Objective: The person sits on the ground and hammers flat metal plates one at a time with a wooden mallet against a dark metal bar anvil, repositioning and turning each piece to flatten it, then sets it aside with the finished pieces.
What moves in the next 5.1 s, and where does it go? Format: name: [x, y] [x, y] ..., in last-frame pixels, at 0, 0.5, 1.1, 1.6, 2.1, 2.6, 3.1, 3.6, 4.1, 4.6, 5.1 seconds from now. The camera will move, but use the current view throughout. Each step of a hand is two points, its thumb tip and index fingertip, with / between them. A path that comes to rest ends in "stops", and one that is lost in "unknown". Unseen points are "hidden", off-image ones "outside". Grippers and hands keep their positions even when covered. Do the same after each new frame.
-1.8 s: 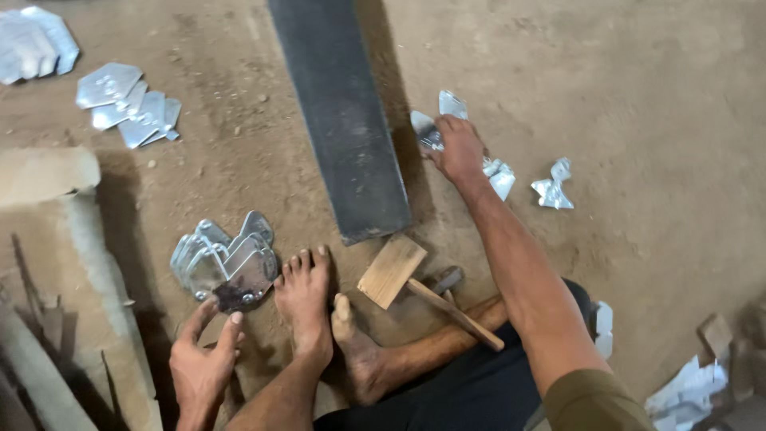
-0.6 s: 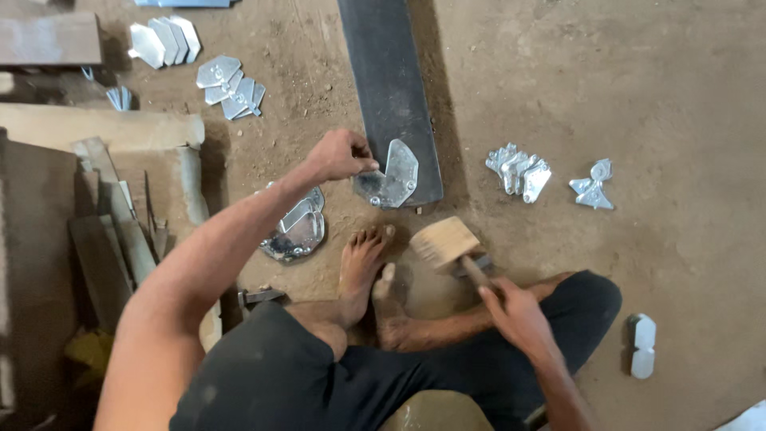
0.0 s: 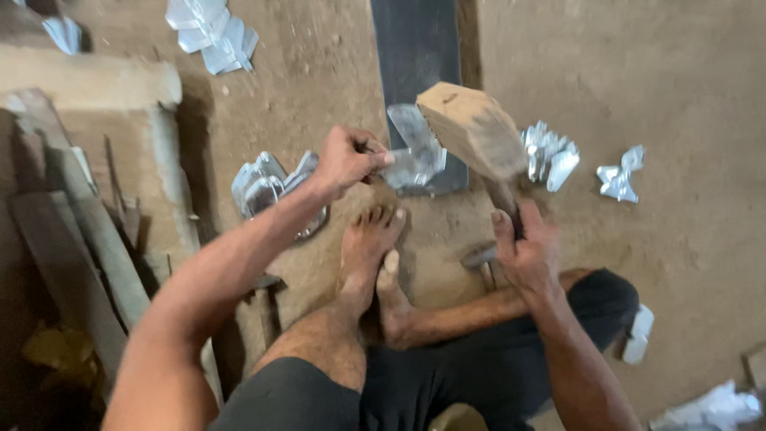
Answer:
wooden mallet: [478, 141] [473, 132] [492, 154] [473, 162] [570, 191] [480, 116] [438, 110] [437, 139] [443, 141] [429, 148] [508, 97]
V-shaped riveted metal plate: [414, 156] [413, 148] [412, 147] [402, 133] [425, 166] [407, 171] [412, 171] [411, 177] [412, 175] [409, 177] [415, 158]
left hand: [389, 154]/[383, 156] [390, 121]/[392, 126] [384, 159]/[389, 157] [374, 144]/[371, 129] [410, 155]/[402, 114] [387, 157]/[386, 134] [394, 151]/[391, 128] [394, 151]/[390, 128] [396, 148]/[391, 124] [394, 146]/[391, 121] [392, 142]/[381, 121]
right hand: [492, 202]/[503, 206] [493, 214]/[500, 209] [500, 231]/[505, 225] [487, 242]/[492, 238] [538, 259]/[525, 245] [487, 207]/[487, 203] [472, 203]/[478, 189] [468, 211]/[474, 192] [468, 212]/[479, 194] [463, 210]/[476, 180] [510, 193]/[507, 201]

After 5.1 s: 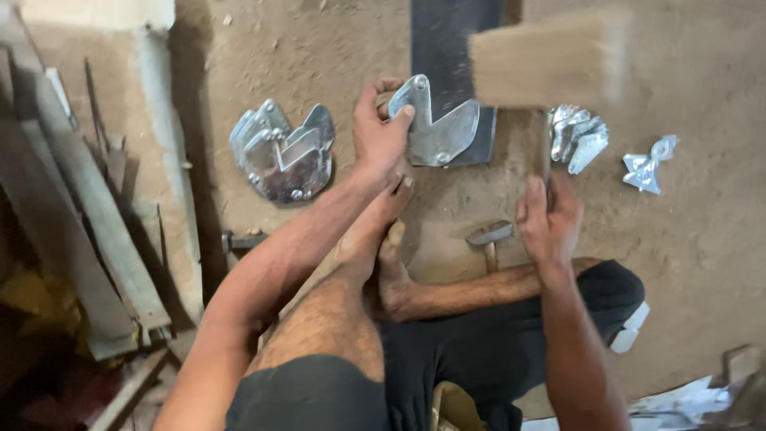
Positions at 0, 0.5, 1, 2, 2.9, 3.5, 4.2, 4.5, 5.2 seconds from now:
wooden mallet: [547, 72] [535, 136] [541, 102] [592, 119] [527, 150] [608, 152] [541, 160] [543, 140] [565, 107]
V-shaped riveted metal plate: [433, 129] [459, 119] [457, 117] [465, 121] [460, 123] [459, 125] [455, 127] [460, 125] [461, 132]
left hand: [411, 109]/[401, 84] [428, 161]/[466, 116] [427, 164]/[462, 115] [442, 172]/[464, 113] [433, 174]/[475, 99] [440, 181]/[470, 104] [438, 191]/[446, 93] [425, 181]/[463, 104] [421, 181]/[460, 106]
right hand: [532, 179]/[526, 187] [518, 217]/[498, 214] [526, 198]/[520, 203] [545, 209]/[538, 221] [511, 232]/[501, 235] [549, 240]/[541, 232] [519, 237]/[515, 250] [518, 225]/[513, 238] [535, 201]/[536, 211]

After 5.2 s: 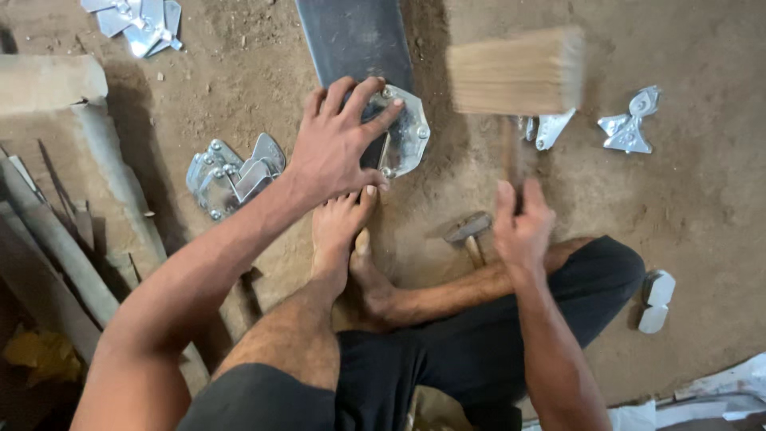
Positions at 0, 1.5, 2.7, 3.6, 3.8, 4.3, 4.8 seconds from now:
wooden mallet: [513, 81] [554, 118] [559, 105] [388, 75] [426, 110] [477, 198] [431, 207]
V-shaped riveted metal plate: [405, 129] [408, 116] [402, 110] [371, 119] [354, 127] [285, 156] [233, 186]
left hand: [378, 185]/[397, 104] [395, 135]/[411, 80] [403, 128]/[389, 71] [384, 117]/[379, 120] [382, 105]/[380, 90] [302, 178]/[299, 169] [308, 202]/[309, 196]
right hand: [502, 185]/[508, 194] [501, 216]/[505, 222] [513, 206]/[525, 185] [457, 167]/[466, 122] [483, 202]/[498, 164] [524, 255]/[540, 237] [473, 256]/[484, 234]

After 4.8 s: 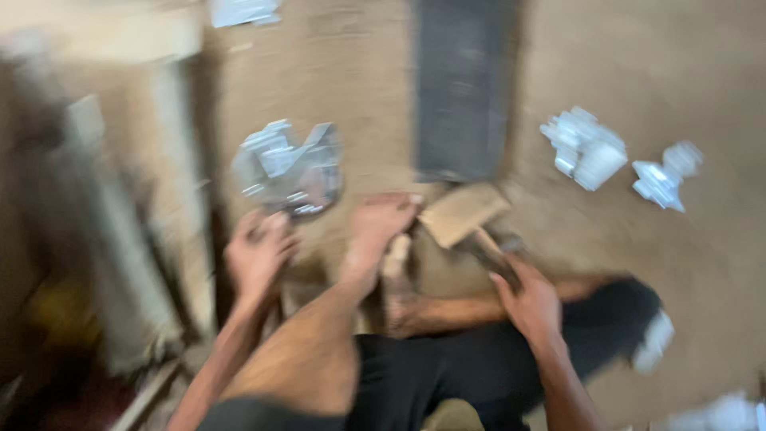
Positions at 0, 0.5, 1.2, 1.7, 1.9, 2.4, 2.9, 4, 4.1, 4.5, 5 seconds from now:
small triangular riveted metal plate: hidden [595, 149] [595, 155] [594, 151] [587, 159] [612, 170] [617, 153] [619, 148] [541, 134] [460, 144] [443, 199]
small triangular riveted metal plate: hidden hidden hidden hidden hidden hidden hidden [644, 144] [566, 133] [477, 141] [461, 197]
left hand: [342, 199]/[344, 193] [380, 208]/[381, 190] [339, 216]/[344, 200] [330, 215]/[334, 197] [329, 216]/[332, 198] [340, 211]/[341, 194] [362, 204]/[366, 186] [388, 205]/[398, 168] [427, 198]/[440, 135] [437, 165]/[461, 108] [445, 228]/[448, 180]
right hand: [494, 275]/[506, 255] [578, 159]/[610, 146] [599, 147]/[612, 147] [568, 144]/[629, 130] [559, 167]/[604, 138] [608, 176]/[619, 164] [605, 170]/[628, 151] [612, 167]/[641, 154] [545, 166]/[560, 152] [458, 153]/[467, 128] [449, 222]/[470, 161]

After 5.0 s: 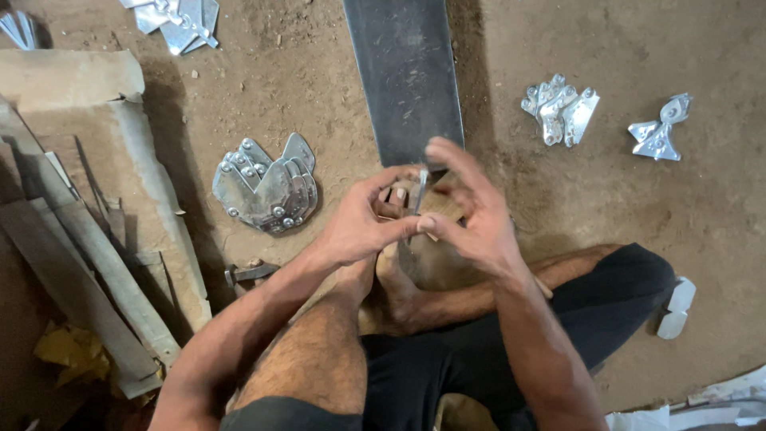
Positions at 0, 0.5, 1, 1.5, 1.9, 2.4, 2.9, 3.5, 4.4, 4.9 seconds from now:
wooden mallet: [440, 213] [440, 213] [440, 213] [440, 213] [440, 213] [440, 213] [496, 214] [483, 104] [444, 103] [417, 110]
small triangular riveted metal plate: [418, 194] [423, 201] [417, 203] [404, 183] [419, 203] [406, 180] [389, 125] [396, 118] [377, 134] [371, 129]
small triangular riveted metal plate: [423, 192] [431, 198] [430, 204] [505, 170] [524, 180] [517, 178] stops
left hand: [424, 223]/[423, 173] [423, 237]/[425, 184] [420, 230]/[423, 179] [406, 218]/[410, 163] [414, 233]/[428, 178] [394, 184]/[396, 177] [386, 124]/[390, 111] [400, 116]/[408, 114] [383, 127]/[388, 121] [381, 126]/[387, 116]
right hand: [425, 216]/[438, 151] [425, 214]/[419, 169] [430, 211]/[426, 161] [521, 173]/[526, 162] [509, 191]/[519, 182] [419, 204]/[416, 199] [531, 277]/[539, 268] [481, 206]/[493, 213] [474, 191]/[489, 197] [473, 205]/[485, 210]

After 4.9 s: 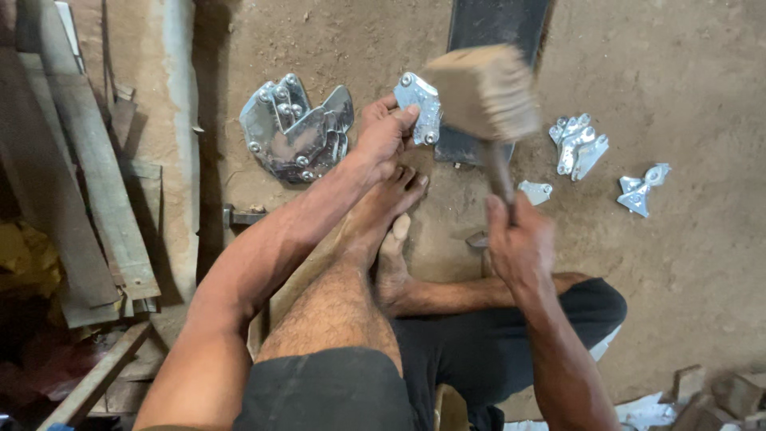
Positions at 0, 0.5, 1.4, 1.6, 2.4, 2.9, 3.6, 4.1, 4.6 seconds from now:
wooden mallet: [485, 102] [510, 115] [497, 111] [540, 107] [477, 215] [449, 215] stops
small triangular riveted metal plate: [419, 107] [421, 111] [420, 108] [422, 111] [305, 25] [286, 11] [291, 22] stops
small triangular riveted metal plate: [535, 193] [535, 193] [535, 193] [535, 193] [535, 193] [538, 195] [535, 204] [516, 122] [453, 97]
left hand: [417, 108]/[425, 100] [418, 113]/[431, 92] [421, 111]/[436, 101] [422, 113]/[432, 107] [298, 22]/outside [259, 11]/outside [429, 179]/[423, 169] [437, 164]/[434, 149] [423, 98]/[415, 101]
right hand: [493, 207]/[499, 215] [507, 209]/[512, 221] [493, 197]/[513, 189] [504, 192]/[507, 198] [497, 287]/[513, 283] [513, 206]/[547, 191] [509, 212]/[518, 187] [475, 133]/[498, 119] [461, 268]/[482, 250]

